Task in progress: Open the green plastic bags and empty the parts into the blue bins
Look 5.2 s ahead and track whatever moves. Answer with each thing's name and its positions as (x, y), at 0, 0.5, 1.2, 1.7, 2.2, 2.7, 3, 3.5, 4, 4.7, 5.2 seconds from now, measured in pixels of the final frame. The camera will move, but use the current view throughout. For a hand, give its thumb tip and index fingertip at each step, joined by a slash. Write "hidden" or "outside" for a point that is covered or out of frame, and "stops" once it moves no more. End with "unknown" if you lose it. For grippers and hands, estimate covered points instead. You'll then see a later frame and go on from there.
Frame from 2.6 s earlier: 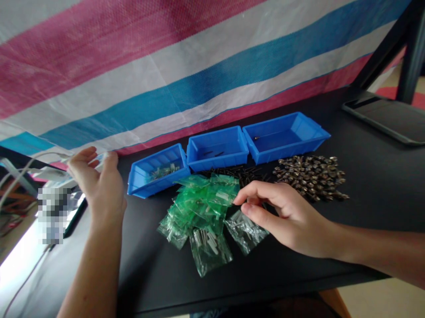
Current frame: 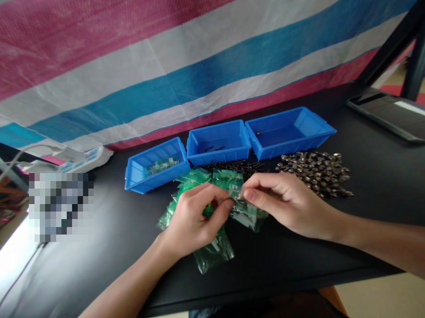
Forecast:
small green plastic bag of metal parts: (247, 212) (233, 183) (232, 185) (227, 177) (227, 180) (224, 181) stops
left hand: (228, 201)/(227, 209) (208, 183)/(221, 180) (218, 188)/(215, 200) (217, 182)/(215, 179) (221, 187)/(222, 185) (234, 194)/(232, 190) (238, 197)/(237, 197) (237, 196)/(237, 198) (236, 195)/(235, 201) (236, 196)/(234, 206) (236, 197)/(235, 209)
right hand: (240, 193)/(246, 205) (245, 185)/(248, 191) (247, 183)/(245, 185) (249, 194)/(245, 174) (247, 195)/(239, 174) (249, 198)/(239, 190) (251, 197)/(242, 195) (246, 197)/(240, 199) (247, 199)/(241, 207) (248, 198)/(243, 209) (249, 198)/(245, 210)

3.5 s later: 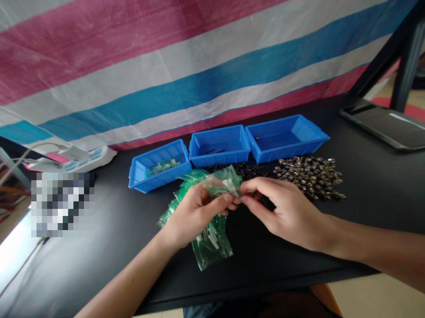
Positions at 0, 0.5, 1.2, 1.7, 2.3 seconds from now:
left hand: (237, 193)/(237, 196) (236, 192)/(235, 198) (236, 193)/(233, 204) (236, 194)/(235, 206) (237, 196)/(235, 211)
right hand: (245, 194)/(240, 197) (246, 197)/(240, 204) (247, 195)/(242, 206) (248, 195)/(244, 206) (250, 196)/(246, 206)

